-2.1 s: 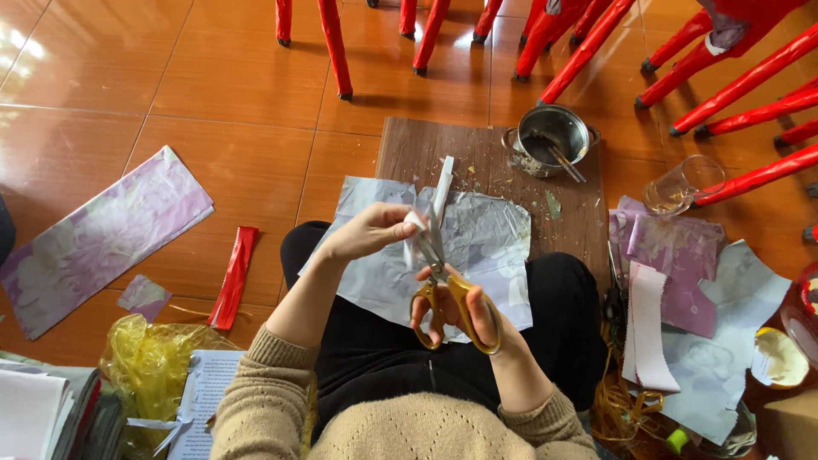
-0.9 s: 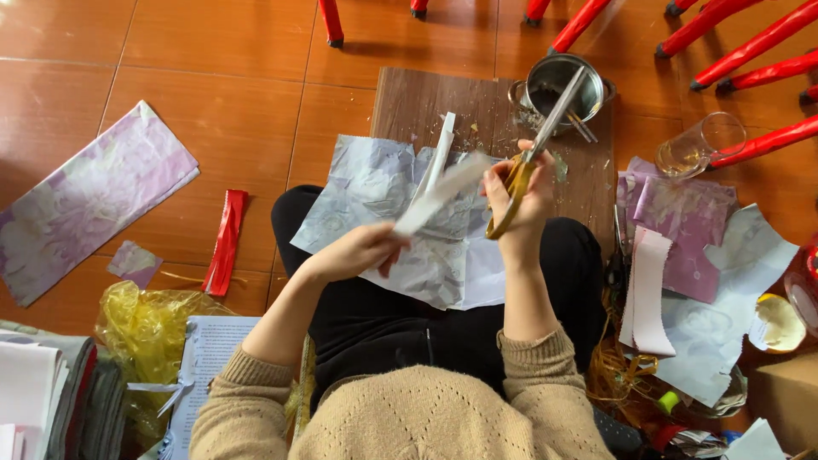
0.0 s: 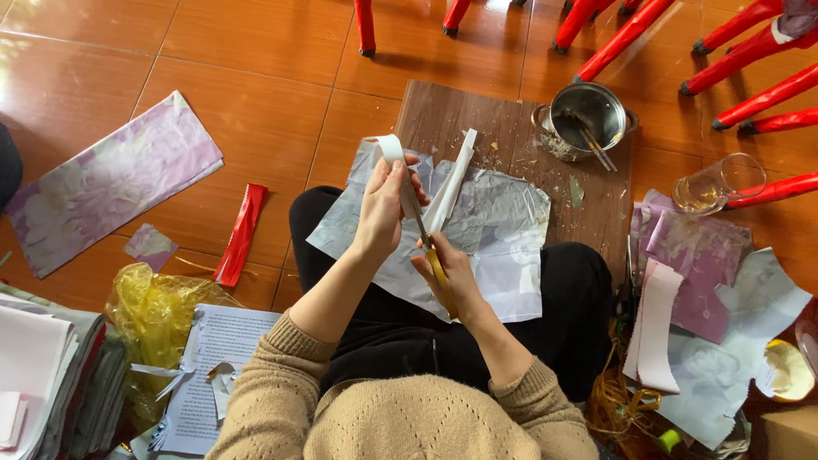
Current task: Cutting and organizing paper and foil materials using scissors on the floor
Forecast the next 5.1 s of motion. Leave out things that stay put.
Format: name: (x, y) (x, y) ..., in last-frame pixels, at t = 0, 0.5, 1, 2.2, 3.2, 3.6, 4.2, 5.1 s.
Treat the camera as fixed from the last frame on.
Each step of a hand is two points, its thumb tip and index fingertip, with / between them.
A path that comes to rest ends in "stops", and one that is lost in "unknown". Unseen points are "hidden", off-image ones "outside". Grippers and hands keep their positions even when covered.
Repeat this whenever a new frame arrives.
gold-handled scissors: (429, 250) (424, 256) (427, 243) (441, 241) (451, 232) (432, 245) (419, 252) (421, 253)
folded white paper strip: (401, 176) (384, 153) (401, 174) (426, 216) (440, 198) (394, 173) (388, 174) (387, 171)
left hand: (399, 161)/(415, 160) (381, 137)/(399, 140) (396, 142)/(417, 152) (414, 153)/(416, 144) (438, 216)/(438, 217) (393, 169)/(406, 189) (381, 149)/(400, 158) (376, 140)/(394, 152)
right hand: (413, 257)/(419, 247) (406, 267)/(413, 253) (413, 251)/(413, 238) (424, 244)/(428, 238) (440, 232)/(436, 233) (427, 252)/(416, 235) (402, 262)/(409, 253) (400, 263)/(410, 248)

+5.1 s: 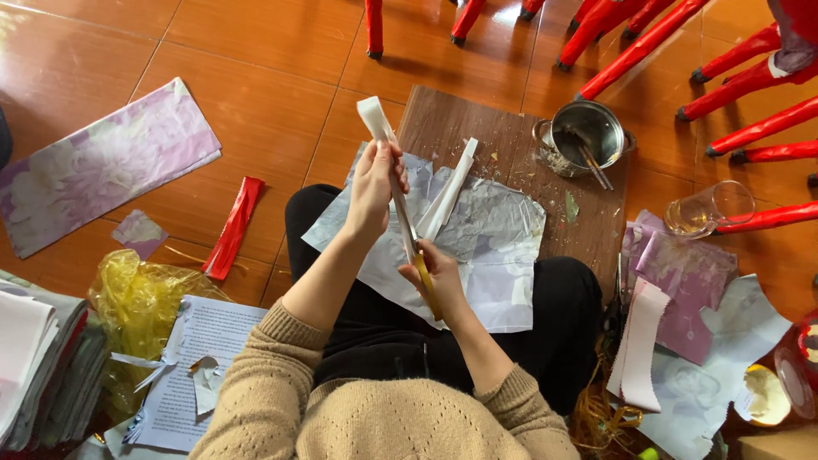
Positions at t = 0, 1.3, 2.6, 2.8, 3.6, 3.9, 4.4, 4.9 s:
gold-handled scissors: (418, 257) (431, 247) (417, 259) (417, 255) (447, 237) (461, 233) (466, 225) (447, 238)
folded white paper strip: (391, 172) (426, 223) (231, 239) (236, 268) (256, 237) stops
folded white paper strip: (444, 194) (444, 194) (444, 194) (444, 194) (444, 194) (453, 186) (448, 193) (432, 210)
left hand: (382, 141)/(399, 154) (420, 183)/(417, 186) (219, 236)/(217, 239) (251, 229)/(251, 230) (427, 156)/(422, 156) (470, 178)/(450, 165) (446, 173)/(441, 169) (426, 195)/(425, 184)
right hand: (397, 265)/(407, 250) (410, 250)/(416, 243) (405, 276)/(409, 254) (406, 272)/(409, 252) (433, 241)/(437, 235) (449, 232)/(451, 227) (458, 226)/(452, 224) (443, 236)/(429, 232)

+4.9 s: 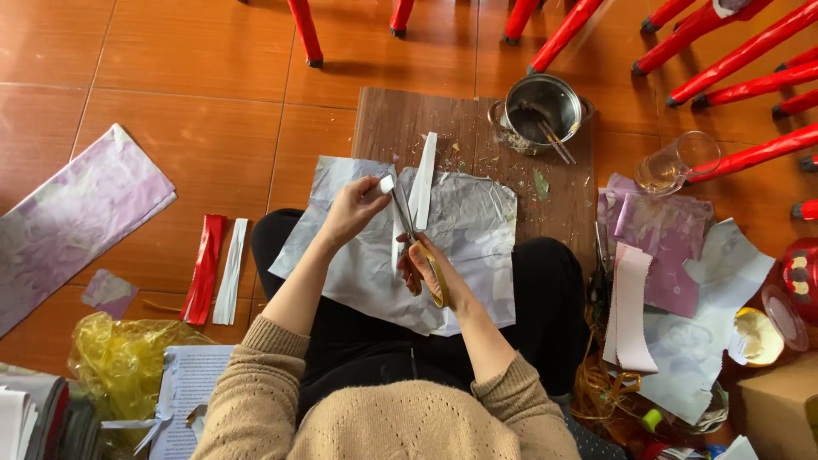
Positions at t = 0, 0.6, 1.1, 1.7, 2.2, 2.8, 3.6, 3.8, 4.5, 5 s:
gold-handled scissors: (414, 244) (400, 278) (409, 277) (432, 232) (384, 271) (371, 280) (372, 280) (370, 274) (381, 266) (388, 259)
folded white paper strip: (395, 217) (374, 245) (338, 277) (395, 245) (274, 162) (281, 169) (301, 214) (315, 216) (355, 251) (375, 272)
left hand: (389, 201)/(386, 190) (387, 242)/(391, 242) (379, 242)/(371, 263) (384, 259)/(391, 253) (306, 180)/(324, 177) (300, 179)/(324, 180) (282, 164)/(309, 169) (303, 178)/(328, 183) (330, 179)/(328, 184) (365, 202)/(362, 208)
right hand: (408, 245)/(396, 240) (424, 293)/(375, 273) (425, 273)/(397, 258) (401, 239)/(426, 194) (381, 292)/(370, 261) (354, 289)/(359, 278) (351, 299)/(359, 279) (348, 282)/(355, 268) (363, 276)/(368, 256) (364, 269)/(374, 257)

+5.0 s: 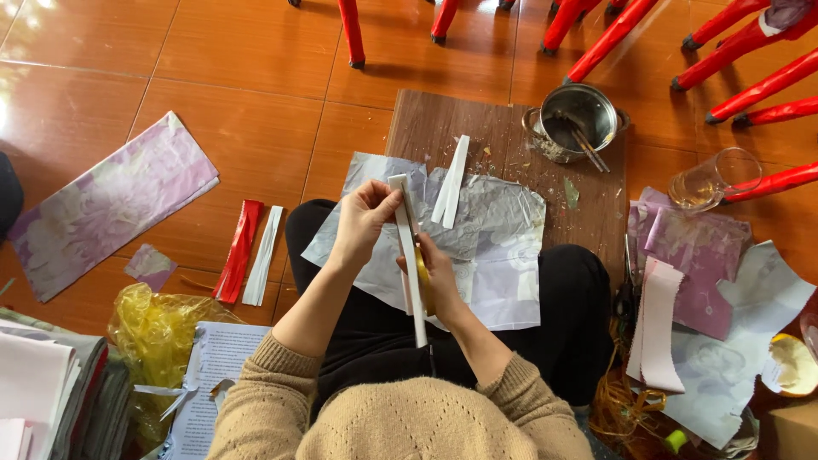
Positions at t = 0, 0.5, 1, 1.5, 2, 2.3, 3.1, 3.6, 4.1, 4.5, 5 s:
gold-handled scissors: (418, 249) (420, 246) (412, 249) (402, 252) (402, 255) (403, 250) (409, 245) (417, 233) (419, 237) stops
folded white paper strip: (409, 256) (402, 246) (372, 190) (368, 181) (368, 183) (371, 167) (382, 175) (399, 170) (405, 194) (412, 203) (413, 224)
left hand: (402, 190)/(398, 197) (408, 221)/(412, 221) (365, 163)/(377, 175) (356, 148)/(372, 158) (353, 148)/(372, 161) (358, 151)/(379, 170) (367, 139)/(386, 160) (389, 136)/(404, 155) (398, 149)/(395, 153) (404, 162)/(402, 167) (401, 183)/(399, 182)
right hand: (395, 257)/(404, 246) (403, 252)/(407, 235) (413, 259)/(395, 241) (387, 270)/(389, 245) (388, 268)/(391, 248) (386, 265)/(393, 248) (393, 257)/(397, 241) (397, 236)/(404, 223) (398, 243)/(404, 230) stops

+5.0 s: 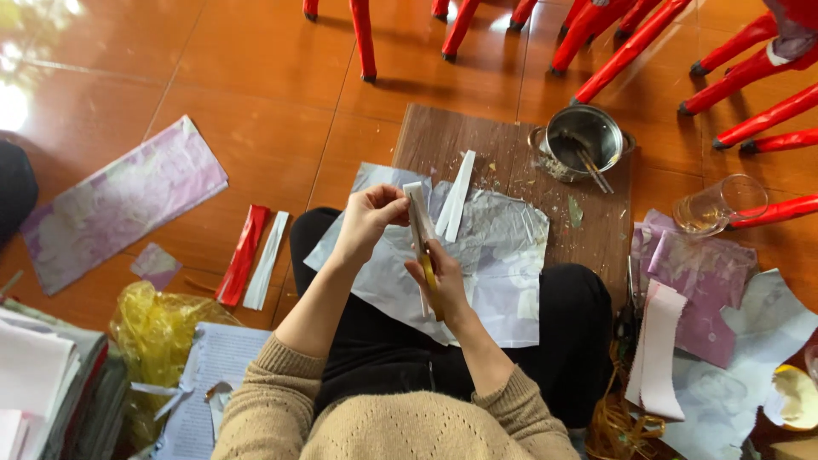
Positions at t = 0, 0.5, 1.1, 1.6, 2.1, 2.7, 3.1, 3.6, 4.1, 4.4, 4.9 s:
gold-handled scissors: (426, 258) (398, 270) (422, 254) (438, 244) (461, 233) (465, 226) (434, 250) (414, 268) (404, 289) (411, 286) (444, 268)
folded white paper strip: (419, 240) (378, 239) (251, 290) (283, 246) (259, 262) stops
folded white paper strip: (456, 195) (456, 195) (456, 195) (456, 195) (456, 191) (439, 180) (417, 196) (387, 225) (367, 255) (351, 277) (424, 238)
left hand: (409, 200)/(407, 199) (354, 217)/(352, 214) (265, 253)/(267, 254) (285, 194)/(280, 189) (475, 170)/(455, 160) (453, 174)/(447, 167) (429, 196)/(424, 182) (404, 211)/(398, 196) (383, 268)/(408, 222) (393, 243)/(390, 264) (400, 250)/(402, 267)
right hand: (406, 260)/(415, 246) (380, 289)/(393, 256) (412, 263)/(410, 252) (430, 245)/(425, 246) (455, 231)/(449, 230) (459, 225)/(449, 223) (428, 257)/(419, 244) (412, 275)/(396, 261) (419, 307)/(381, 284) (441, 303)/(388, 285) (422, 281)/(423, 256)

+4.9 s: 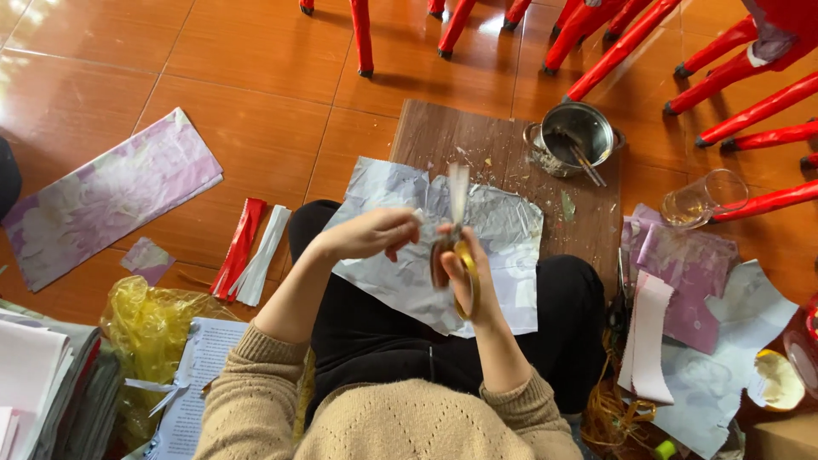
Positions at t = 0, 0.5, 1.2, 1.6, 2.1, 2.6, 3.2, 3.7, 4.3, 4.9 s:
gold-handled scissors: (458, 243) (517, 219) (400, 254) (397, 253) (401, 253) (407, 260) (408, 250) (420, 250) (424, 248) (444, 227)
folded white paper strip: (441, 211) (435, 219) (342, 173) (349, 167) (354, 149) (359, 174) (380, 215) (399, 218) (415, 240) (424, 205)
left hand: (415, 225)/(416, 242) (402, 238)/(407, 249) (348, 148)/(366, 149) (356, 159)/(374, 160) (361, 157)/(383, 165) (356, 152)/(379, 160) (368, 153)/(392, 165) (388, 161)/(387, 166) (408, 188)/(405, 193) (408, 238)/(409, 254)
right hand: (438, 255)/(435, 233) (486, 219)/(508, 206) (389, 273)/(388, 247) (387, 271)/(385, 245) (384, 264)/(387, 245) (389, 268)/(393, 253) (393, 264)/(397, 241) (404, 258)/(408, 243) (408, 253)/(412, 245) (431, 233)/(427, 226)

